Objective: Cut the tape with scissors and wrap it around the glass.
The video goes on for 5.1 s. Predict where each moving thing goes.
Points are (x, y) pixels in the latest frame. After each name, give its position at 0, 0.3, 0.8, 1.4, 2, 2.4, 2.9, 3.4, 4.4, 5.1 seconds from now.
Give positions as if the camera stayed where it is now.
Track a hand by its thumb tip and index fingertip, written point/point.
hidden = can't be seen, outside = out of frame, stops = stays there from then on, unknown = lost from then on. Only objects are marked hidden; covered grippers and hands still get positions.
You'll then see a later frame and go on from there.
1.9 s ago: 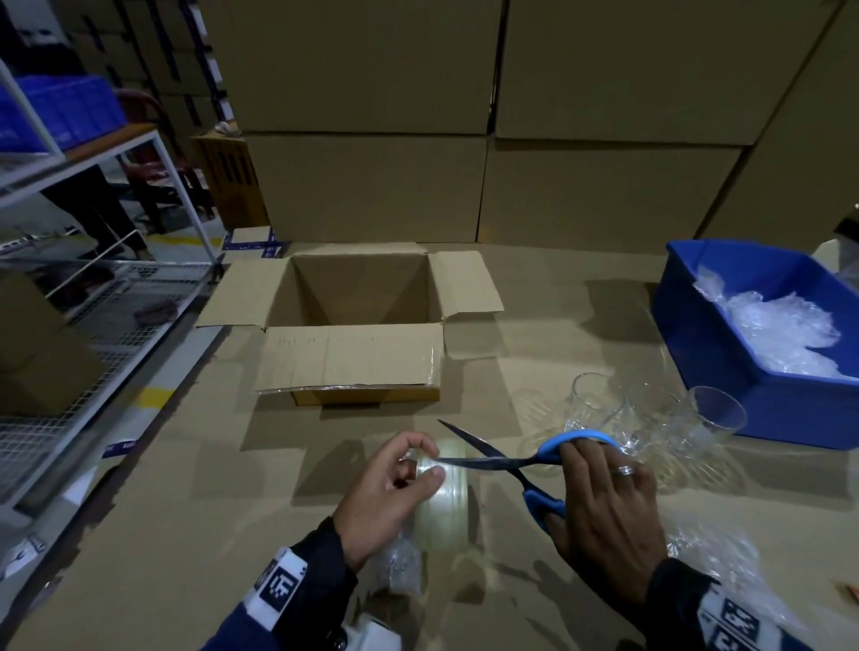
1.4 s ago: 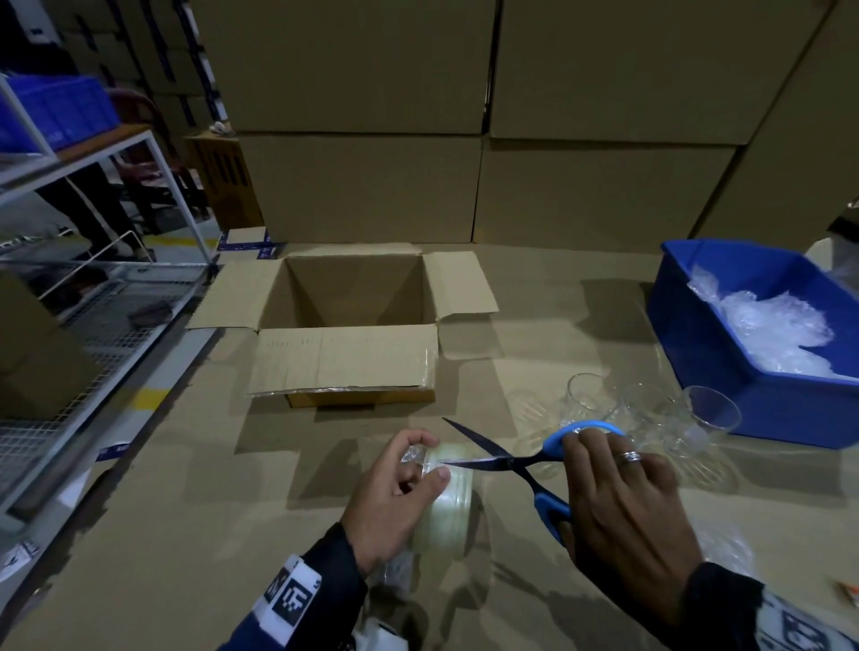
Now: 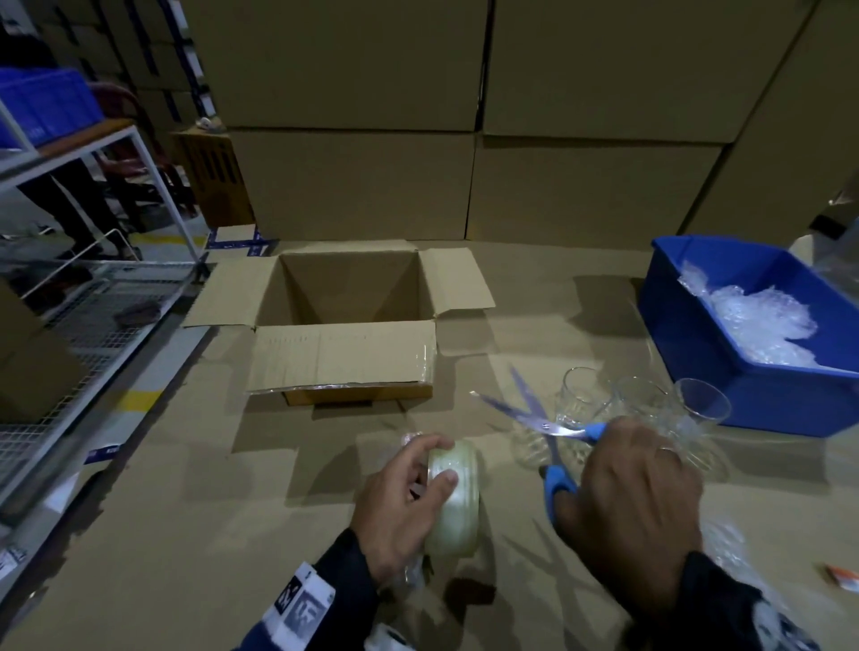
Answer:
blue-handled scissors: (550, 430) (753, 443) (816, 512) (777, 486) (770, 491) stops
roll of clear tape: (452, 499) (455, 498) (458, 499) (470, 496) (463, 505) (454, 499) (453, 486) (456, 486) (454, 487) (454, 498)
bubble-wrapped glass: (407, 570) (407, 570) (407, 570) (407, 570) (407, 570) (407, 570) (407, 570) (401, 508) (364, 470) (411, 445)
left hand: (453, 473)/(455, 440) (454, 474)/(456, 458) (467, 477)/(461, 475) (474, 476)/(466, 470) (476, 495)/(463, 468) (475, 516)/(460, 450) (478, 506)/(458, 432) (400, 480)/(373, 457) (362, 457)/(380, 463) (422, 434)/(398, 416)
right hand: (559, 510)/(606, 474) (744, 486)/(798, 505) (809, 522)/(853, 534) (792, 505)/(812, 500) (463, 480)/(468, 466) (471, 483)/(474, 493) (476, 483)/(471, 487) (467, 448)/(466, 457) (463, 469)/(459, 463) (450, 499)/(457, 501)

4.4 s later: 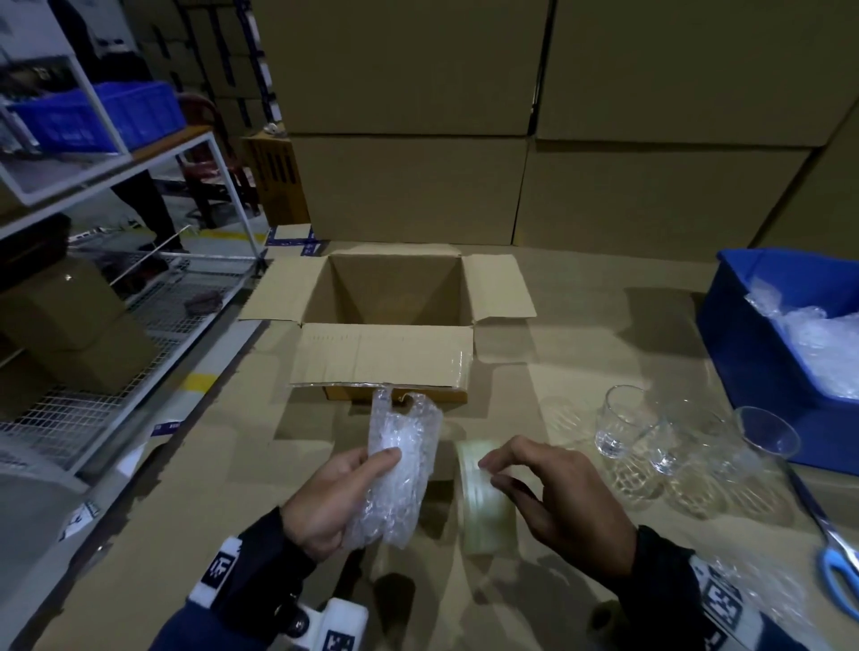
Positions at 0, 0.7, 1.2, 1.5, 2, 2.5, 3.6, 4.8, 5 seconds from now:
roll of clear tape: (483, 497) (482, 508) (481, 511) (480, 510) (483, 512) (486, 508) (492, 536) (479, 560) (480, 559)
bubble-wrapped glass: (396, 470) (443, 450) (455, 434) (470, 426) (475, 434) (486, 422) (489, 438) (483, 451) (484, 450)
left hand: (394, 456)/(411, 465) (454, 440)/(432, 419) (470, 441)/(453, 411) (479, 448)/(467, 402) (489, 498)/(485, 412) (477, 429)/(483, 411) (476, 456)/(477, 432) (456, 478)/(463, 464) (456, 477)/(462, 463)
right hand: (493, 480)/(489, 473) (478, 509)/(485, 511) (502, 483)/(487, 483) (503, 463)/(488, 466) (506, 464)/(490, 468) (509, 472)/(493, 470) (498, 476)/(501, 485) (478, 473)/(483, 484) (480, 471)/(484, 476)

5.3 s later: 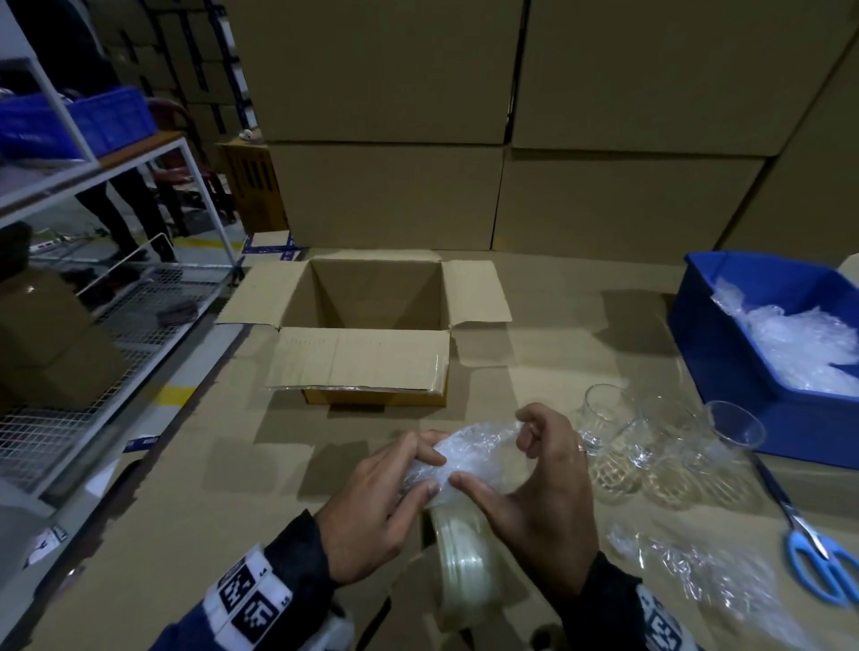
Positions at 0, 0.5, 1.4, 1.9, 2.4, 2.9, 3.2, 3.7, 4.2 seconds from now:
roll of clear tape: (464, 562) (464, 565) (459, 573) (480, 547) (486, 470) (487, 467) (503, 417) (536, 445) (540, 513)
bubble-wrapped glass: (466, 456) (464, 458) (480, 465) (511, 493) (505, 531) (506, 568) (499, 549) (458, 503) (471, 477)
left hand: (435, 481)/(441, 467) (449, 484)/(438, 467) (485, 476)/(460, 448) (510, 498)/(472, 494) (507, 531)/(476, 525) (515, 565)/(480, 534) (512, 540)/(477, 498) (472, 473)/(452, 465) (465, 439)/(465, 453)
right hand: (458, 479)/(510, 417) (458, 475)/(518, 410) (442, 631)/(434, 590) (468, 543)/(459, 494) (522, 516)/(495, 511) (489, 443)/(504, 455) (514, 381)/(513, 395) (574, 417)/(541, 433) (571, 544)/(546, 520)

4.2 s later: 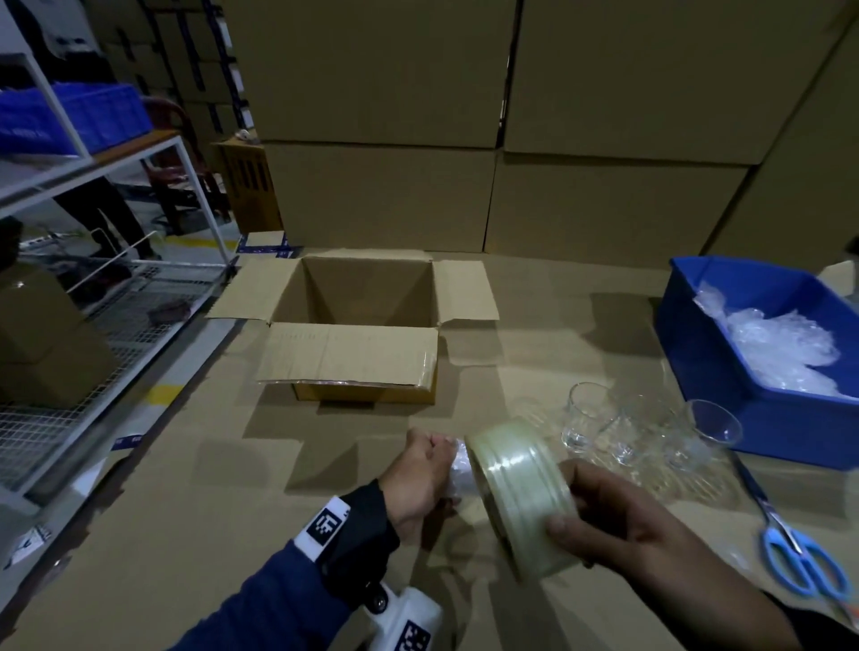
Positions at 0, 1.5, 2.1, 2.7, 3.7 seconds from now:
roll of clear tape: (521, 499) (532, 538) (524, 528) (503, 523) (500, 532)
bubble-wrapped glass: (458, 470) (450, 425) (456, 450) (458, 433) (429, 470)
left hand: (453, 433)/(452, 446) (444, 389)/(465, 430) (443, 410)/(466, 440) (492, 442)/(473, 450) (450, 450)/(427, 470)
right hand: (549, 527)/(528, 507) (558, 541)/(573, 578) (536, 525)/(529, 536) (513, 521)/(493, 503) (504, 497)/(495, 518)

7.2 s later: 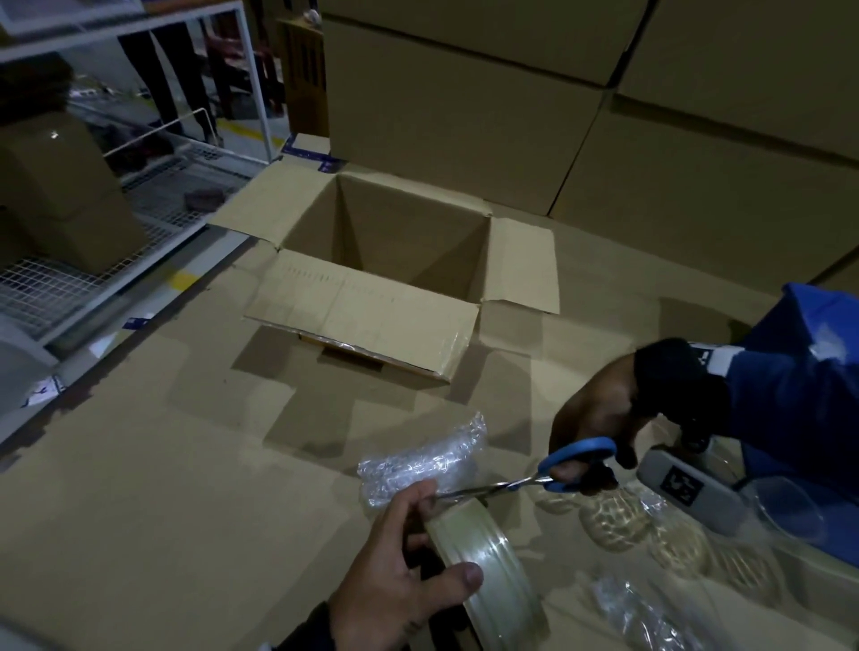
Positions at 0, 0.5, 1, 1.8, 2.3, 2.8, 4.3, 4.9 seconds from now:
blue-handled scissors: hidden hidden hidden (555, 490) (581, 533) (609, 593) outside (663, 643)
roll of clear tape: hidden hidden hidden (483, 611) (541, 650) outside outside outside

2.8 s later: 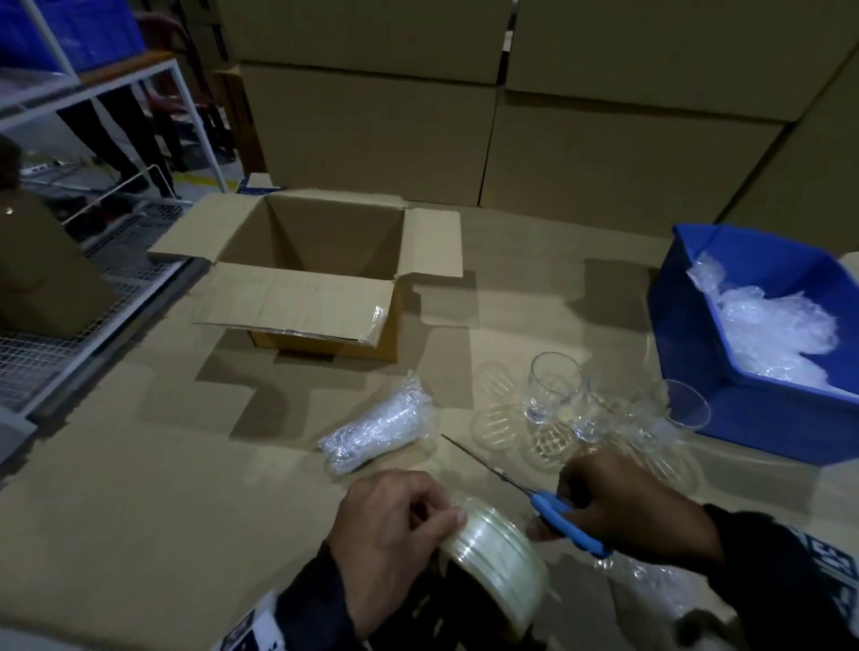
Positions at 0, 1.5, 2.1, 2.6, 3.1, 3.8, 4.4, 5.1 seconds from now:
blue-handled scissors: (521, 489) (572, 531) (567, 518) (569, 503) (571, 509) (567, 514) (568, 521) (653, 457)
roll of clear tape: (486, 566) (480, 576) (489, 578) (476, 564) (480, 570) (477, 566) (479, 559) (523, 470)
left hand: (471, 517)/(449, 518) (490, 514)/(477, 515) (498, 494)/(488, 495) (471, 500)/(464, 513) (478, 492)/(475, 500) (495, 490)/(475, 488) (491, 513)/(455, 477) (535, 451)/(488, 374)
right hand: (524, 521)/(582, 524) (628, 576)/(647, 551) (618, 539)/(639, 527) (596, 523)/(625, 501) (610, 538)/(648, 514) (606, 532)/(636, 517) (589, 528)/(591, 508) (587, 493)/(584, 534)

